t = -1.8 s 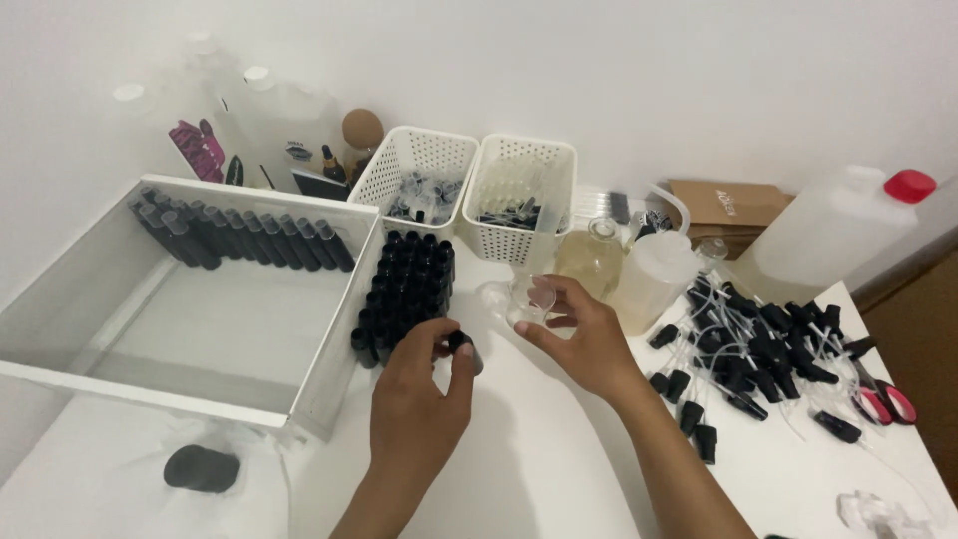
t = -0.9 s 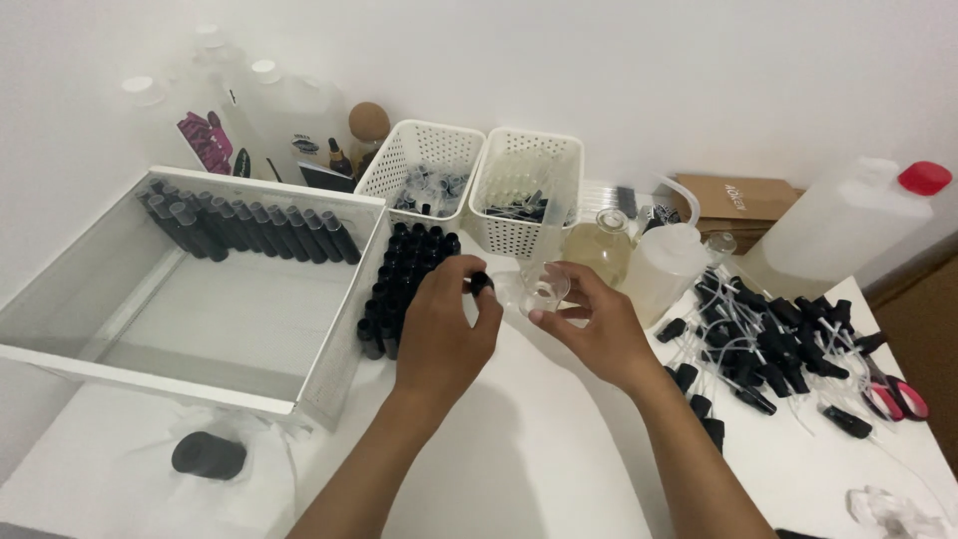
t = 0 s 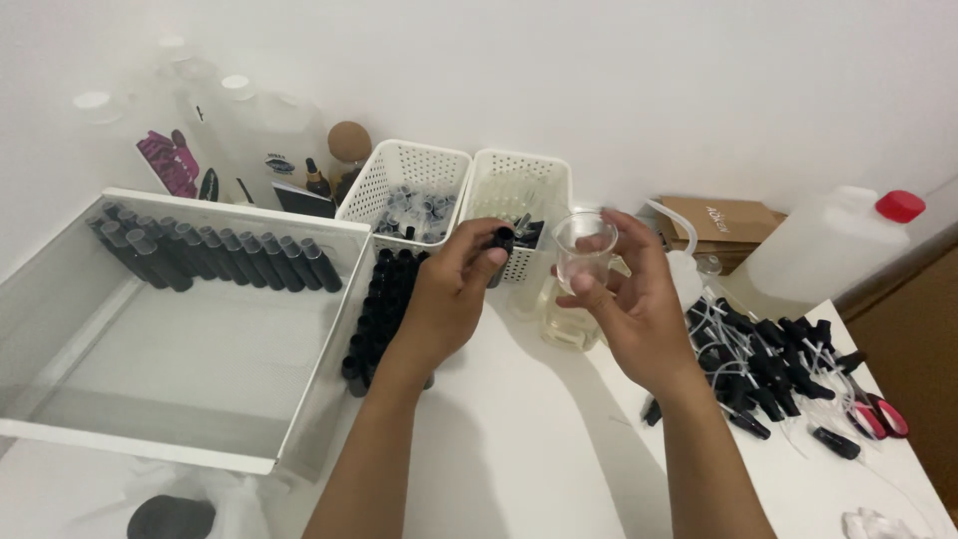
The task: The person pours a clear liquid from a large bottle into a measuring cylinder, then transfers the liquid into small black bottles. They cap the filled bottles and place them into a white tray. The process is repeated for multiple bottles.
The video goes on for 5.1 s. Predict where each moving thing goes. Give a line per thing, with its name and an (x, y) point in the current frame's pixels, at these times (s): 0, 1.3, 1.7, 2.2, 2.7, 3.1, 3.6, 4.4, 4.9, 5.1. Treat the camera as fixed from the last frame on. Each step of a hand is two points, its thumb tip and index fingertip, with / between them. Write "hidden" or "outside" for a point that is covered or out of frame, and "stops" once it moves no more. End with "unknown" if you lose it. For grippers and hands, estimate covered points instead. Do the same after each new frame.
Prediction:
small black bottle: (498, 249) (520, 265) (522, 267) (526, 270) stops
left hand: (500, 249)/(505, 227) (516, 272)/(529, 243) (514, 277)/(531, 247) (519, 280)/(534, 252) stops
right hand: (582, 277)/(610, 211) (585, 274)/(597, 228) (590, 270)/(597, 227) (593, 269)/(596, 225) (589, 266)/(590, 222) stops

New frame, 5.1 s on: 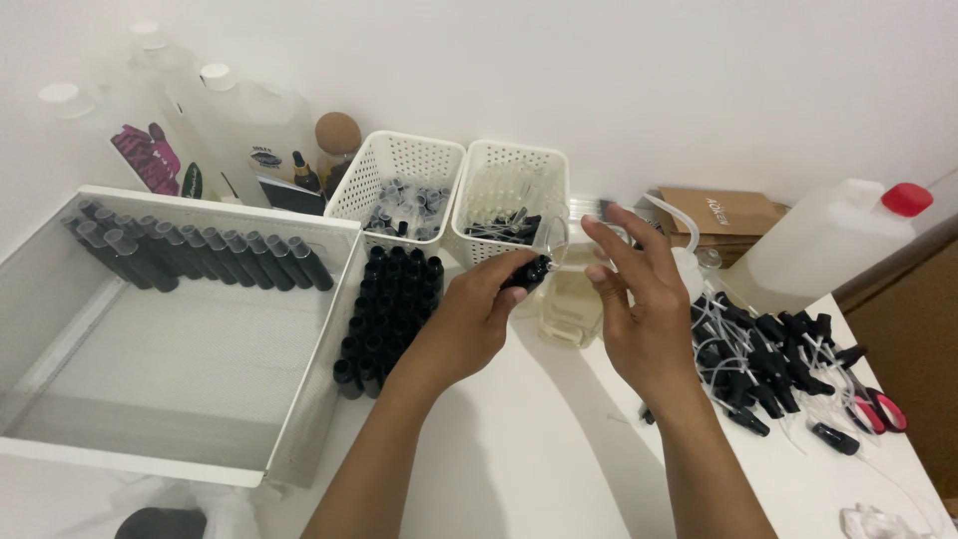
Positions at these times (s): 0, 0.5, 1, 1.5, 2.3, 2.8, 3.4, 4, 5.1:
small black bottle: (528, 274) (528, 274) (528, 276) (514, 254) (514, 259) (517, 261) (519, 268) (506, 268) (473, 244)
small clear glass beaker: (578, 241) (577, 239) (577, 241) (731, 260) (626, 465) (603, 459) stops
black spray pump with dip tube: hidden hidden hidden hidden (656, 407) (653, 413) (774, 217) (663, 190) (498, 225)
left hand: (518, 283)/(536, 251) (516, 285)/(537, 253) (517, 286)/(537, 253) (508, 273)/(516, 234) (515, 283)/(515, 247) (517, 285)/(516, 247) (524, 289)/(525, 254) (513, 282)/(517, 246) (480, 228)/(491, 226)
right hand: (596, 264)/(587, 222) (595, 263)/(583, 223) (591, 266)/(575, 229) (690, 290)/(774, 217) (628, 512)/(634, 434) (655, 422)/(640, 406) (791, 228)/(808, 215) (677, 194)/(691, 183) (485, 199)/(503, 200)

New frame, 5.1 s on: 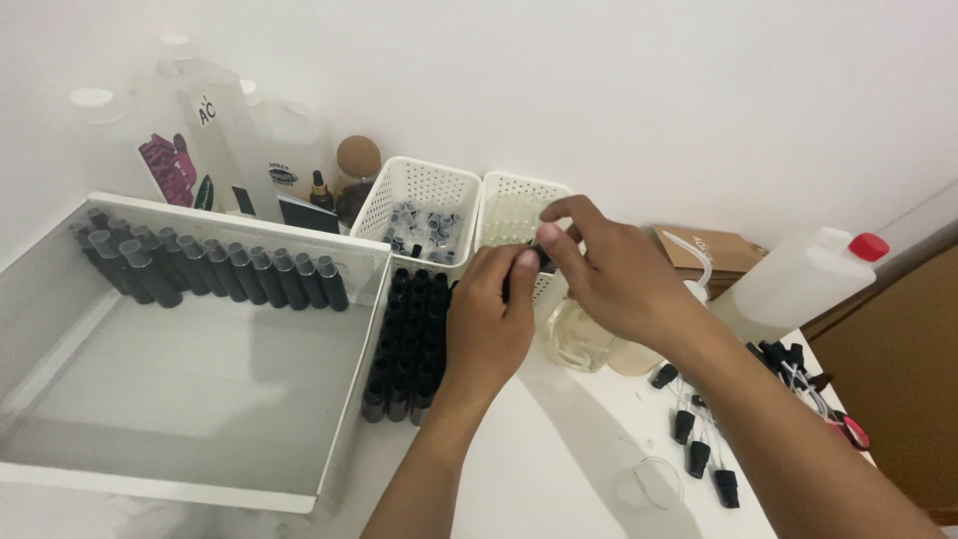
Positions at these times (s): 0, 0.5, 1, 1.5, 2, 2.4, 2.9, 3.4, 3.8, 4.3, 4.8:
small black bottle: (524, 269) (509, 258) (504, 284) (496, 254) (518, 248) (616, 273) (578, 296) (561, 299) (557, 300) (540, 283) (549, 341)
black spray pump with dip tube: (548, 253) (519, 241) (515, 224) (501, 209) (537, 218) (659, 247) (606, 254) (592, 254) (589, 256) (554, 263) hidden
small clear cap: hidden hidden hidden hidden hidden hidden hidden hidden hidden (524, 224) (561, 290)
left hand: (535, 255)/(539, 253) (491, 243)/(509, 246) (488, 251)/(522, 254) (508, 254)/(505, 232) (521, 257)/(506, 229) (448, 238)/(454, 234) (471, 189)/(438, 217) (407, 235)/(413, 236) (414, 218)/(423, 210) (537, 230)/(531, 194) (573, 327)/(570, 276)
right hand: (542, 228)/(546, 229) (519, 222)/(502, 210) (503, 227)/(475, 232) (477, 214)/(476, 221) (517, 219)/(499, 218) (655, 245)/(623, 236) (586, 277)/(572, 258) (579, 276)/(558, 262) (575, 278)/(556, 264) (563, 279)/(527, 275) (555, 283)/(538, 328)

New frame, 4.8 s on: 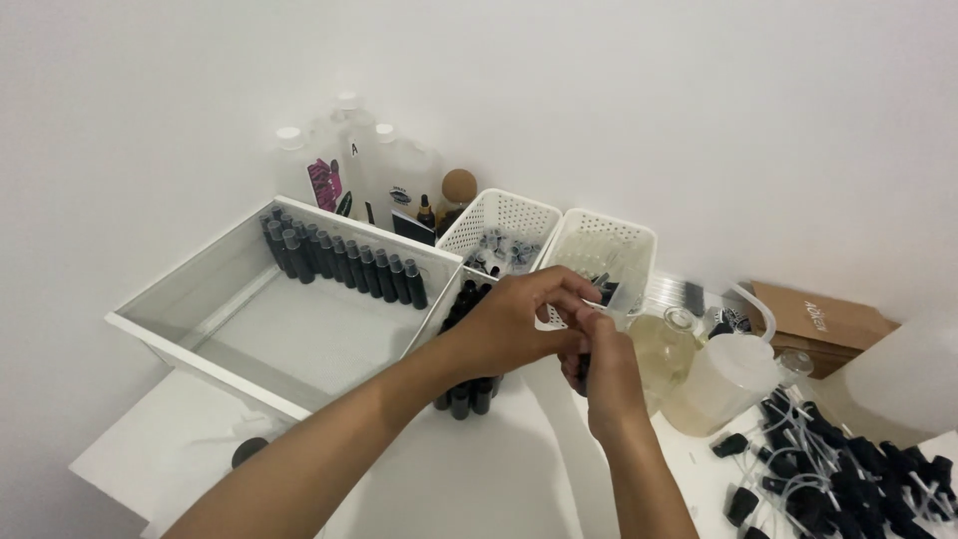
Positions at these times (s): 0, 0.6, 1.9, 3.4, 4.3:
small black bottle: (582, 364) (348, 256) (362, 265) (317, 264) (317, 264)
small clear glass beaker: (672, 538) (672, 538) (672, 538) (576, 374) (573, 373)
glass bottle of pale yellow liquid: (660, 356) (660, 356) (660, 356) (647, 354) (648, 376)
left hand: (590, 346)/(598, 299) (353, 240)/(362, 232) (384, 245)/(390, 225) (584, 396)/(557, 348) (580, 390)/(560, 351)
right hand: (585, 304)/(562, 343) (668, 292)/(580, 300) (832, 314)/(706, 296) (636, 372)/(685, 332) (614, 393)/(699, 365)

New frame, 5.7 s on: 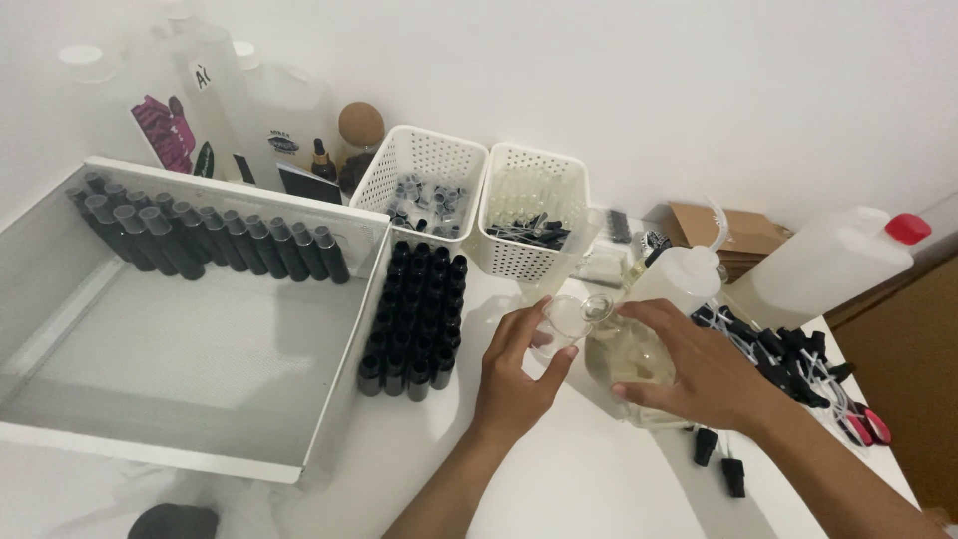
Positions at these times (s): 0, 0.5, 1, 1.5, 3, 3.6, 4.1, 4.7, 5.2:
small clear glass beaker: (558, 323) (540, 363) (581, 420) stops
glass bottle of pale yellow liquid: (632, 359) (632, 346) (675, 325) (678, 324) (662, 319) (669, 321) stops
clear measuring cylinder: (569, 259) (569, 259) (569, 259) (563, 263) (561, 308) stops
left hand: (571, 348)/(548, 300) (564, 384)/(544, 340) (567, 386)/(578, 361) (548, 317)/(533, 293) (548, 360)/(529, 337) stops
right hand: (617, 395)/(619, 312) (616, 371)/(643, 290) (665, 342)/(712, 270) (662, 348)/(738, 268) (647, 355)/(636, 260) (652, 354)/(638, 257) stops

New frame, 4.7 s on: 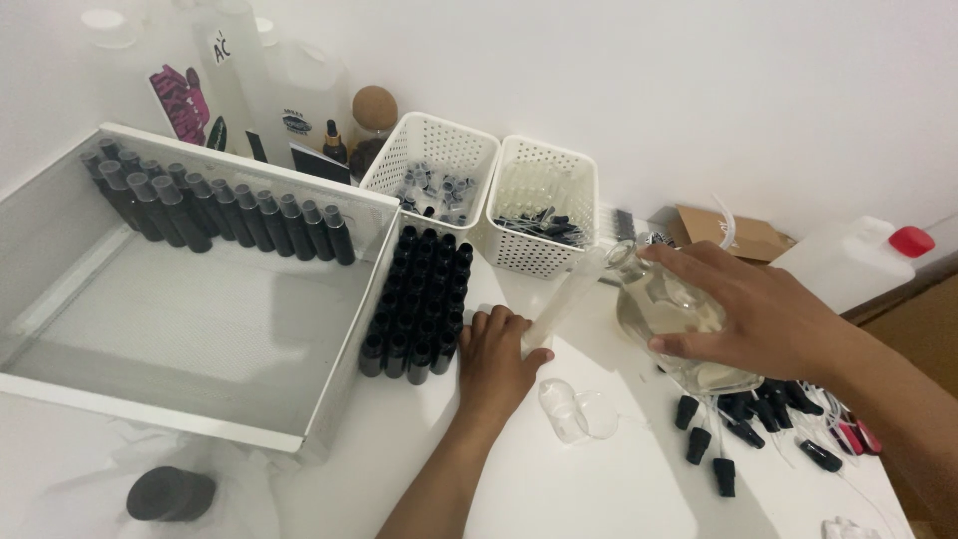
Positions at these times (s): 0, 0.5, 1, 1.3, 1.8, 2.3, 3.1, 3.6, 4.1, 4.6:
glass bottle of pale yellow liquid: (677, 317) (677, 318) (679, 317) (678, 317) (679, 317) (679, 314) (607, 305) (604, 298) (609, 292) (609, 292)
plastic squeeze bottle with curved spout: (682, 275) (682, 275) (682, 275) (682, 275) (682, 275) (682, 275) (682, 275) (682, 275) (682, 275) (687, 298)
left hand: (549, 354)/(529, 328) (549, 354)/(530, 326) (549, 355)/(529, 328) (549, 355)/(529, 328) (548, 354)/(529, 327) (548, 354)/(528, 329) (538, 345)/(523, 326) (534, 346)/(521, 326) (534, 351)/(522, 323) (530, 358)/(523, 323)
right hand: (658, 346)/(644, 250) (660, 345)/(643, 249) (660, 346)/(643, 249) (659, 347)/(642, 250) (662, 346)/(644, 248) (663, 345)/(646, 250) (583, 328)/(633, 265) (582, 306)/(633, 246) (668, 294)/(693, 287) (658, 317)/(707, 290)

